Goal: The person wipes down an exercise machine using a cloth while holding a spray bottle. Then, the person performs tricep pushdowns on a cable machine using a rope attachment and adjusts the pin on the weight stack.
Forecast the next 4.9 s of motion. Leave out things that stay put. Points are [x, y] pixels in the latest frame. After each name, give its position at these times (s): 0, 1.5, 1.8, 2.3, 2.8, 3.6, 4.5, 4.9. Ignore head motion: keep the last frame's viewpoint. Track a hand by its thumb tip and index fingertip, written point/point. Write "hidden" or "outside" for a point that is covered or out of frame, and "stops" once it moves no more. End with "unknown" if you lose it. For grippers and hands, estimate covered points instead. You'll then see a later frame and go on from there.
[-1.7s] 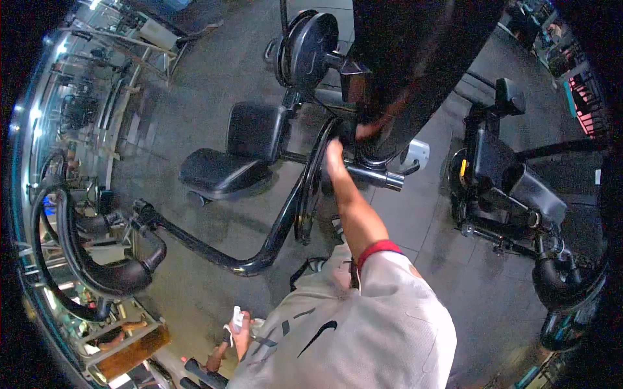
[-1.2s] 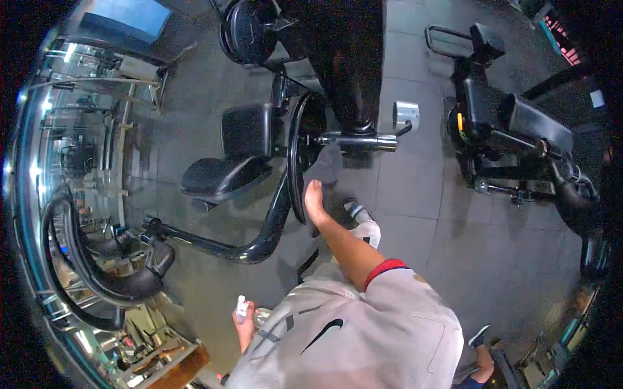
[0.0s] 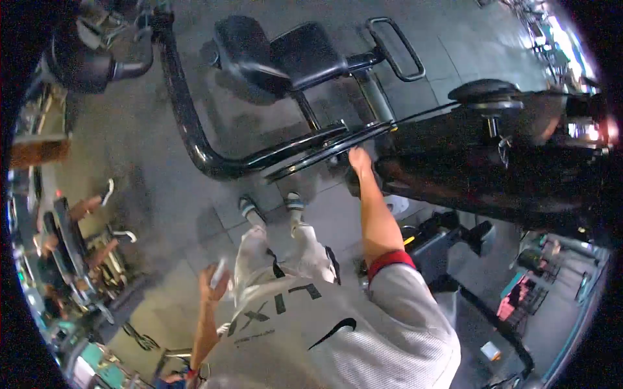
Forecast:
dark gray cloth: [346, 160] [346, 176] [381, 248] [403, 249] [355, 165] [427, 201] [564, 205] hidden
clear spray bottle with white nozzle: [222, 278] [240, 279] [221, 296] [217, 290] [220, 277] [191, 255] [207, 245] [234, 246]
left hand: [226, 273]/[224, 267] [242, 271]/[239, 271] [217, 284]/[216, 284] [212, 276]/[211, 279] [193, 270]/[201, 259] [185, 241]/[180, 232] [201, 229]/[199, 226] [230, 225]/[226, 224]
right hand: [351, 143]/[352, 153] [350, 191]/[353, 181] [395, 244]/[394, 240] [424, 256]/[440, 247] [354, 141]/[354, 134] [428, 210]/[434, 203] [509, 193]/[536, 184] unknown

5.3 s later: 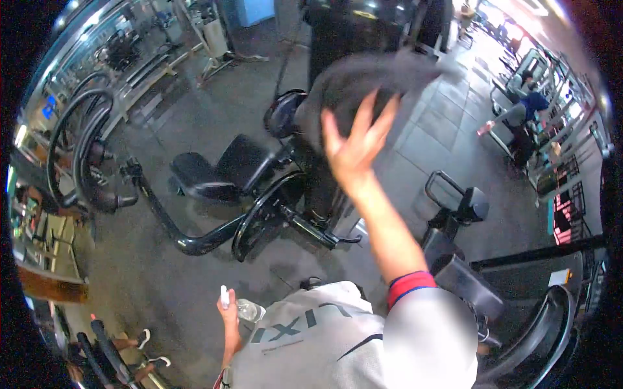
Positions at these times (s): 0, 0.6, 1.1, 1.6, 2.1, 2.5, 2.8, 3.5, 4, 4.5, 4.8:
dark gray cloth: [362, 92] [345, 205] [336, 236] [361, 233] [373, 212] [346, 226] [349, 227] [370, 223] [334, 240] [321, 235] [305, 226]
clear spray bottle with white nozzle: [241, 306] [235, 311] [234, 320] [241, 311] [255, 310] [271, 308] [269, 309] [256, 316] [269, 309] [249, 321] [237, 330]
left hand: [231, 291]/[231, 294] [231, 296]/[226, 298] [236, 306]/[228, 308] [244, 298]/[235, 298] [255, 295]/[248, 296] [272, 298]/[267, 300] [267, 299]/[264, 299] [257, 303]/[250, 302] [271, 299]/[266, 302] [250, 310]/[247, 310] [233, 321]/[233, 322]
right hand: [325, 116]/[372, 93] [325, 215]/[342, 203] [343, 230]/[346, 231] [359, 236]/[361, 234] [359, 219]/[360, 219] [345, 222]/[346, 220] [349, 220]/[350, 219] [364, 223]/[368, 223] [330, 226]/[332, 233] [311, 249]/[316, 240] [296, 237]/[291, 223]

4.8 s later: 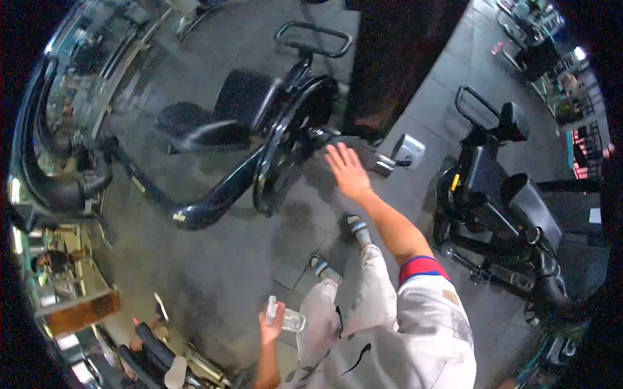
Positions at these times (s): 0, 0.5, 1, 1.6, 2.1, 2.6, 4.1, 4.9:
dark gray cloth: [350, 156] [323, 174] [327, 142] [309, 120] [292, 99] [314, 103] [406, 210] hidden
clear spray bottle with white nozzle: [286, 317] [278, 336] [289, 327] [309, 339] [307, 351] [298, 337] [209, 314] [217, 326]
left hand: [278, 306]/[278, 307] [267, 325]/[263, 323] [281, 319]/[278, 316] [287, 333]/[276, 337] [282, 347]/[279, 350] [274, 333]/[274, 333] [202, 300]/[204, 299] [212, 316]/[216, 313]
right hand: [340, 172]/[331, 154] [349, 167]/[343, 168] [325, 133]/[328, 133] [324, 94]/[321, 104] [281, 116]/[291, 107] [315, 73]/[319, 80] [511, 210]/[483, 163] unknown

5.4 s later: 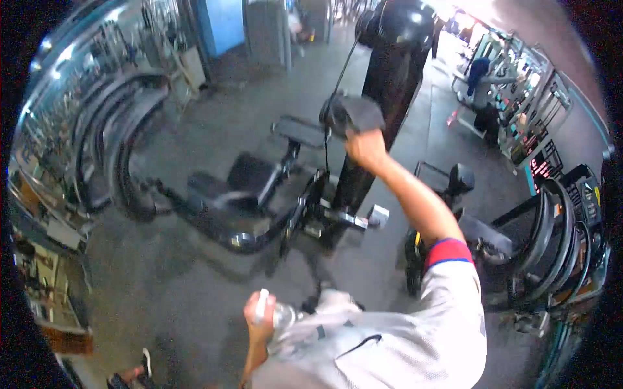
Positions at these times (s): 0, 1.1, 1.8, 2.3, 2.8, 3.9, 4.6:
dark gray cloth: [354, 115] [418, 9] outside [436, 9] [427, 41] [423, 81] [418, 81]
clear spray bottle with white nozzle: [275, 312] [316, 267] [349, 234] [327, 218] [354, 189] [369, 208] [369, 201]
left hand: [270, 300]/[270, 303] [315, 250]/[310, 252] [345, 218]/[343, 221] [335, 222]/[328, 220] [364, 187]/[351, 189] [362, 192]/[356, 201] [363, 188]/[361, 196]
right hand: [347, 133]/[351, 122] [400, 3]/outside outside [433, 6]/outside [429, 33]/[437, 32] [422, 78]/[420, 76] [420, 64]/[412, 62]

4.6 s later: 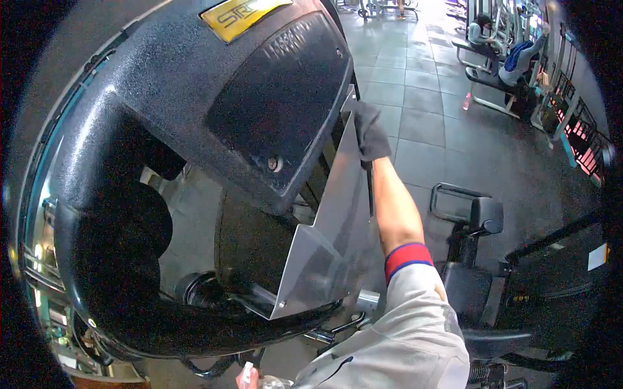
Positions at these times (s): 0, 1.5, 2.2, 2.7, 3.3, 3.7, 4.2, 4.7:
dark gray cloth: [369, 131] [349, 168] [365, 169] [359, 129] [334, 231] [343, 231] [228, 350] [217, 379]
clear spray bottle with white nozzle: [265, 380] outside [268, 377] [267, 378] [265, 383] outside outside outside
left hand: [255, 370]/[260, 372] [251, 382]/[253, 387] [264, 366]/[268, 367] [263, 367]/[262, 368] [261, 375]/[257, 374] [253, 385]/[255, 385] outside outside
right hand: [363, 98]/[350, 97] [341, 179]/[356, 152] [363, 157]/[358, 156] [356, 138]/[358, 125] [314, 254]/[338, 218] [329, 248]/[352, 228] [220, 361]/[238, 334] [212, 388]/[220, 373]

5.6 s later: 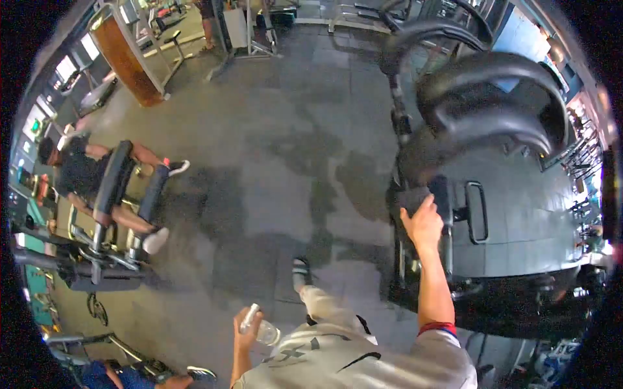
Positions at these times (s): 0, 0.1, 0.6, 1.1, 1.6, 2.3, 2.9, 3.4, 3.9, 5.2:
dark gray cloth: [414, 202] [408, 196] [398, 184] [376, 158] [413, 131] [340, 124] outside [435, 10] [354, 27] [369, 206]
clear spray bottle with white nozzle: [261, 328] [254, 301] [247, 193] [243, 100] [302, 56] [362, 58] [409, 65] [422, 80] [440, 109] [482, 169]
left hand: [259, 313]/[257, 318] [255, 290]/[251, 294] [250, 178]/[250, 185] [248, 91]/[249, 95] [312, 49]/[310, 54] [375, 58]/[372, 62] [422, 67]/[423, 72] [433, 84]/[431, 88] [449, 117]/[451, 123] [487, 180]/[483, 182]
right hand: [406, 211]/[436, 194] [404, 206]/[433, 187] [391, 205]/[398, 185] [386, 156]/[393, 165] [418, 124]/[419, 134] [343, 124]/[346, 143] outside/[364, 2] [447, 16]/[444, 18] [363, 32]/[347, 23] [374, 209]/[375, 218]

